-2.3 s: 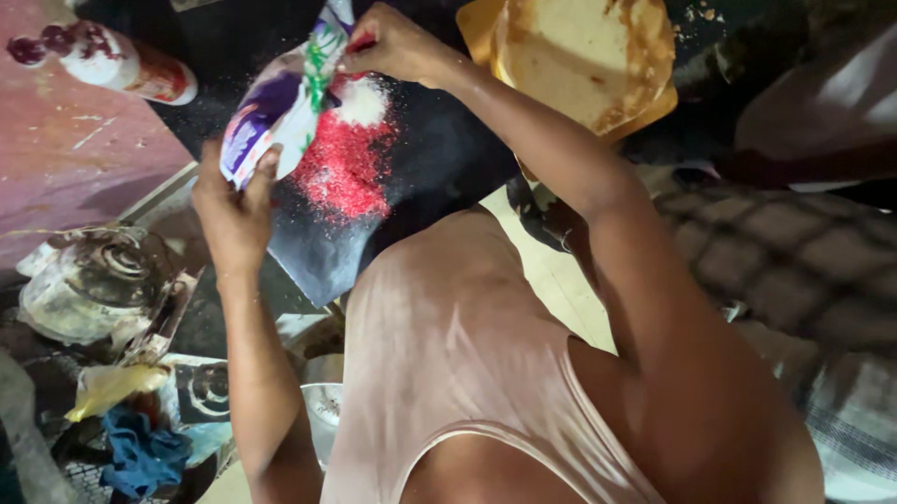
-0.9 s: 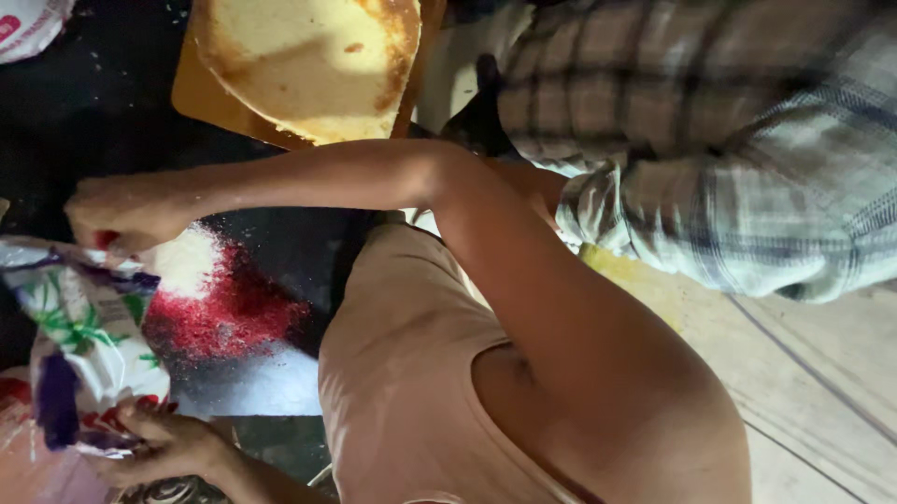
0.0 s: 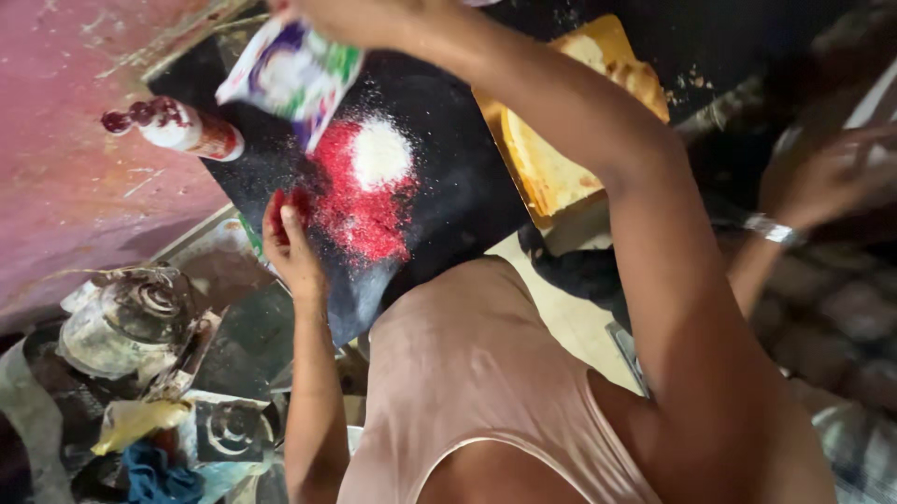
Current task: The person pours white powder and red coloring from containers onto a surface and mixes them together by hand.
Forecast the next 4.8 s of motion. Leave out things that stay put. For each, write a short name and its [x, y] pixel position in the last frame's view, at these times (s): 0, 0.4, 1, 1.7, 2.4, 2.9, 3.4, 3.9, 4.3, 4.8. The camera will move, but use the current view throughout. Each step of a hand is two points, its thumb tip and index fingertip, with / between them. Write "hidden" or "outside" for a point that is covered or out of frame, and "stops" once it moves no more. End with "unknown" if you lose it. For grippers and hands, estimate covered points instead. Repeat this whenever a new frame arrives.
white food coloring bottle with red label: [189, 130] [189, 130] [241, 164] [285, 169] [291, 168] [294, 166] [293, 167] [247, 136] [189, 145] [211, 147]
pile of red and white powder: [363, 186] [363, 186] [363, 186] [363, 186] [363, 186] [363, 186] [363, 186] [362, 201] [358, 209] [353, 204]
left hand: [285, 210]/[279, 193] [263, 136]/[190, 144] [261, 192]/[223, 167] [287, 189]/[284, 143] [290, 190]/[287, 147] [297, 187]/[292, 141] [288, 167]/[290, 147] [280, 156]/[228, 117] [235, 138]/[165, 136] [323, 211]/[335, 171]

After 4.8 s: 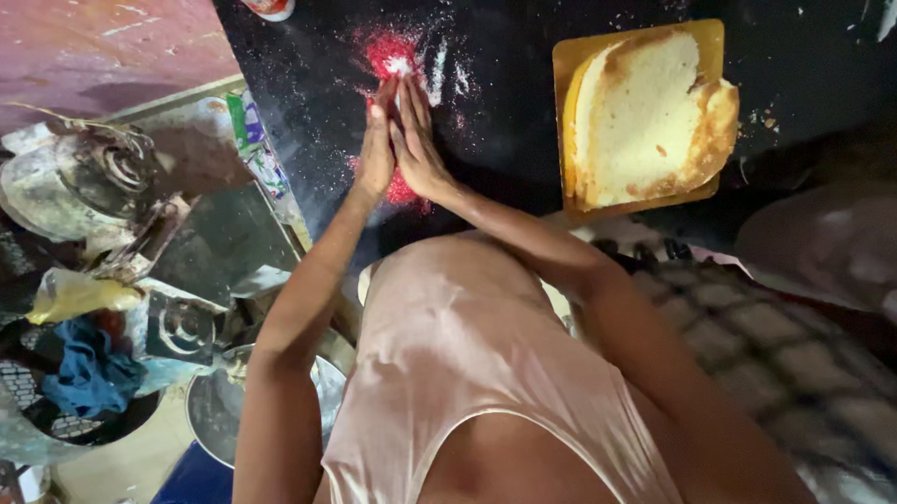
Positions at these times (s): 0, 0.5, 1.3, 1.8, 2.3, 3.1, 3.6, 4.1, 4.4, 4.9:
pile of red and white powder: [397, 119] [407, 125] [410, 128] [417, 111] [426, 110] [421, 106] [388, 112] [392, 109] [394, 105] [398, 131]
left hand: [376, 111]/[393, 77] [345, 87]/[394, 80] [361, 64]/[387, 62] [367, 65]/[411, 55] [346, 65]/[431, 81] [349, 70]/[410, 65] [327, 115]/[355, 90] [308, 103]/[378, 80] [317, 95]/[372, 86] [377, 82]/[382, 60]
right hand: [393, 127]/[405, 83] [392, 125]/[392, 72] [441, 75]/[421, 39] [404, 97]/[411, 49] [387, 131]/[388, 72] [396, 130]/[389, 54] [410, 169]/[394, 111] [371, 121]/[361, 82] [370, 127]/[362, 72] [413, 131]/[425, 79]

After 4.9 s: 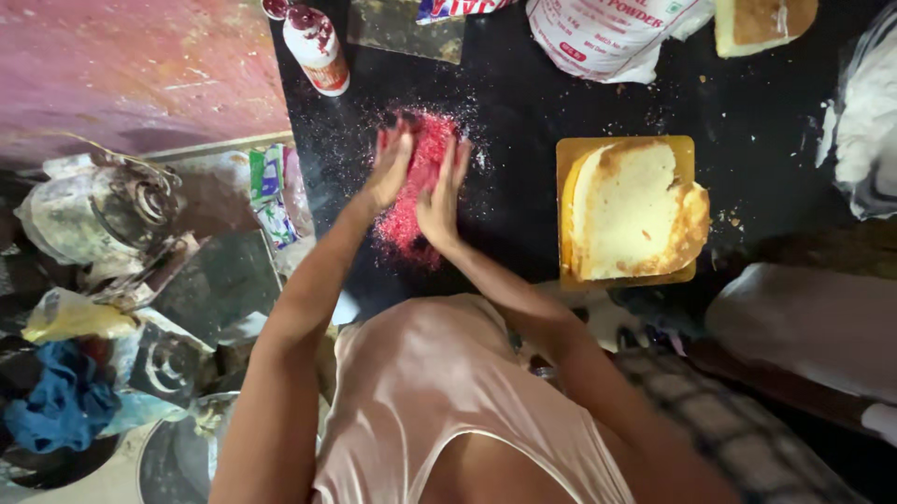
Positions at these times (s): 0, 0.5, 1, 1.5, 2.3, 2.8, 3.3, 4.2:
left hand: [408, 136]/[410, 119] [356, 127]/[421, 135] [344, 131]/[410, 130] [353, 133]/[408, 130] [386, 161]/[394, 139] [364, 141]/[413, 141] [360, 129]/[405, 131] [377, 109]/[404, 100]
right hand: [430, 181]/[449, 139] [403, 165]/[416, 127] [396, 179]/[401, 127] [402, 184]/[411, 131] [417, 172]/[405, 138] [411, 196]/[405, 139] [403, 197]/[407, 127] [413, 200]/[435, 136]

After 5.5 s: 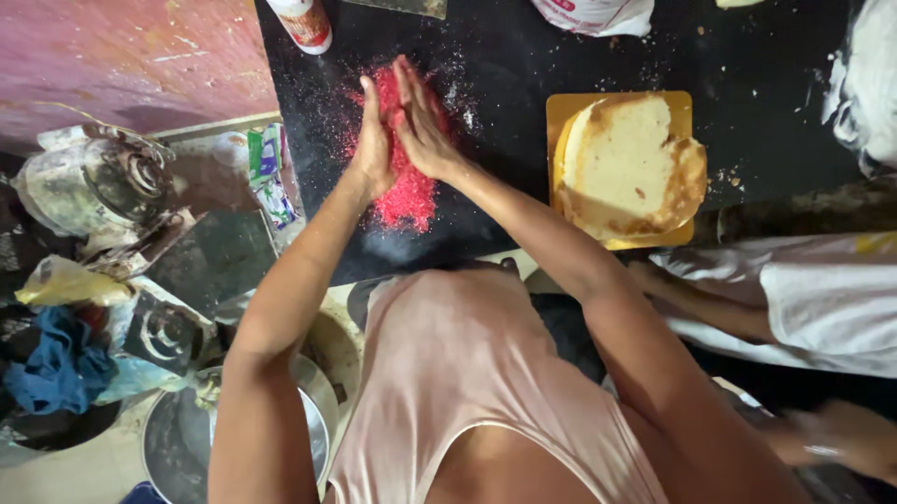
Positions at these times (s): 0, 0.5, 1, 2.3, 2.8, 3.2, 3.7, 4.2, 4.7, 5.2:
pile of red and white powder: [402, 147] [402, 132] [390, 110] [390, 118] [410, 94] [409, 108] [414, 119] [408, 118] [411, 111] [411, 108]
left hand: [356, 84]/[404, 88] [345, 112]/[388, 106] [357, 118]/[403, 112] [378, 57]/[411, 70] [371, 34]/[411, 68] [370, 34]/[415, 59] [406, 72]/[410, 67] [372, 53]/[419, 89] [361, 43]/[399, 69] [354, 43]/[406, 65]
right hand: [401, 127]/[401, 75] [448, 125]/[437, 96] [394, 154]/[402, 108] [392, 115]/[425, 81] [367, 111]/[412, 65] [378, 117]/[410, 66] [399, 156]/[434, 143] [383, 127]/[423, 88] [366, 123]/[406, 65] [379, 130]/[402, 69]

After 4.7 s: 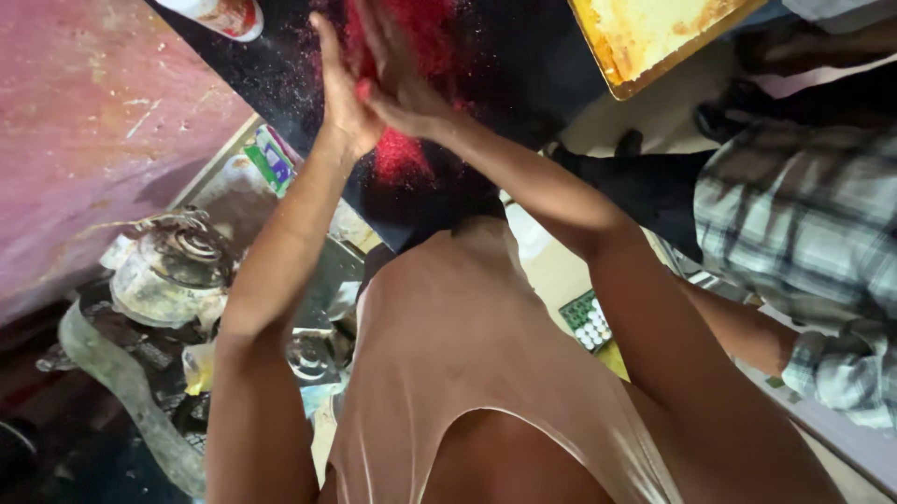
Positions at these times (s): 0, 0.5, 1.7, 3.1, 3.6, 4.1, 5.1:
white food coloring bottle with red label: [217, 13] [217, 13] [217, 13] [164, 24] [194, 92] [250, 87] [219, 59]
pile of red and white powder: [402, 73] [401, 69] [370, 71] [334, 119] stops
left hand: [316, 33]/[371, 25] [309, 38]/[374, 15] outside [202, 8]/[115, 13] [245, 85]/[233, 50] [292, 85]/[287, 72] [255, 86]/[210, 26]
right hand: [369, 115]/[371, 21] [386, 111]/[372, 26] outside [416, 79]/[409, 56] [424, 76]/[418, 53] [422, 87]/[418, 65] [389, 160]/[375, 141]

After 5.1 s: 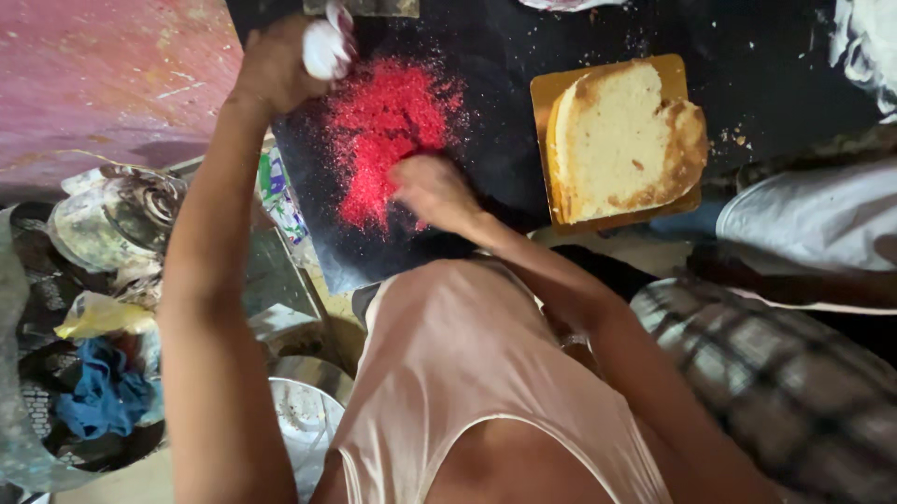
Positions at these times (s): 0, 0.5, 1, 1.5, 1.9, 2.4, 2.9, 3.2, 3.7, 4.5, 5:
white food coloring bottle with red label: [320, 53] [248, 28] [298, 38] stops
pile of red and white powder: [387, 133] [382, 140] [410, 132] [454, 113] [449, 124] [435, 133] [413, 140] [414, 137] [411, 136] [411, 139] [421, 145]
left hand: [326, 86]/[318, 30] [283, 31]/[222, 4] [386, 120]/[382, 102] [384, 97]/[433, 94] [373, 92]/[413, 96] [364, 102]/[424, 109] [354, 112]/[396, 108] [359, 111]/[410, 106] [377, 118]/[405, 107] [350, 105]/[404, 104] [351, 110]/[405, 108]
right hand: [403, 189]/[398, 170] [398, 141]/[391, 91] [411, 147]/[436, 112] [409, 130]/[415, 90] [401, 136]/[408, 88] [394, 167]/[403, 101] [392, 162]/[396, 101] [403, 160]/[401, 110] [413, 149]/[422, 113] [393, 162]/[394, 102] [402, 165]/[398, 103]

